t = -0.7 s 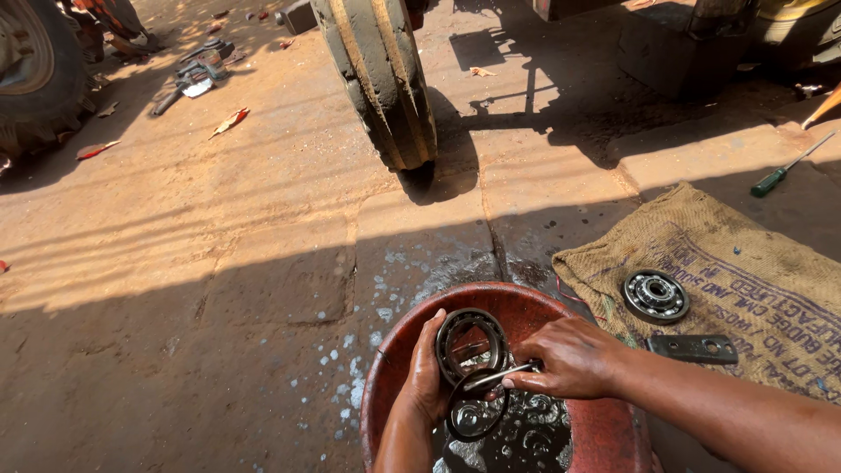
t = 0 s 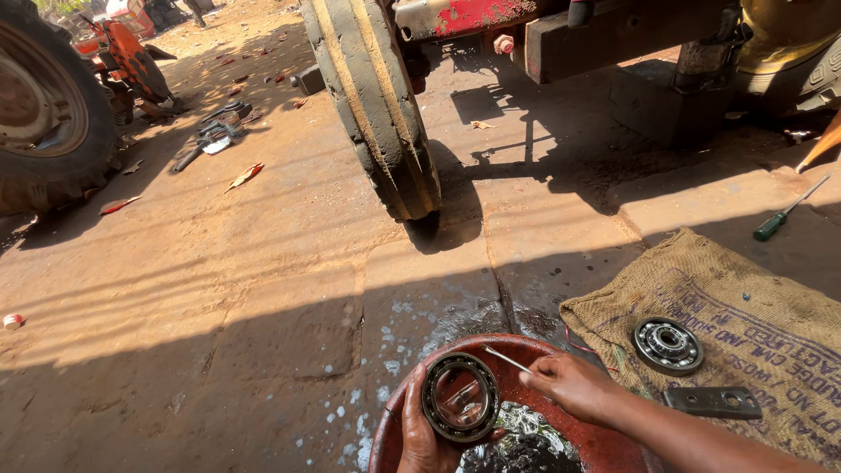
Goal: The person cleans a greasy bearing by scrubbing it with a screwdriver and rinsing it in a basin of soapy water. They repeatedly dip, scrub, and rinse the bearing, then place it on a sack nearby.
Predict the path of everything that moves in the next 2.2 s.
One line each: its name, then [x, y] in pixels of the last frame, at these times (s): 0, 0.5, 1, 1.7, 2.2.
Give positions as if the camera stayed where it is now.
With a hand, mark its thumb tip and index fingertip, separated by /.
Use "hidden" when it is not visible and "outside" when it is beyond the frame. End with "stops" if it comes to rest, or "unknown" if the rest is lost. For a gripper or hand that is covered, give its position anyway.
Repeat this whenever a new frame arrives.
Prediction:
greasy ball bearing with wide bore: [460, 397] [481, 386] [458, 377] [439, 374] [448, 395]
screwdriver with translucent green handle: [549, 382] [529, 363] [510, 362] [525, 389] [537, 425]
left hand: [415, 365]/[460, 361] [428, 355]/[466, 367] [411, 358]/[456, 349] [394, 354]/[441, 352] [416, 369]/[436, 362]
right hand: [522, 376]/[535, 387] [495, 359]/[497, 363] [482, 360]/[480, 356] [491, 399]/[497, 389] [505, 435]/[506, 428]

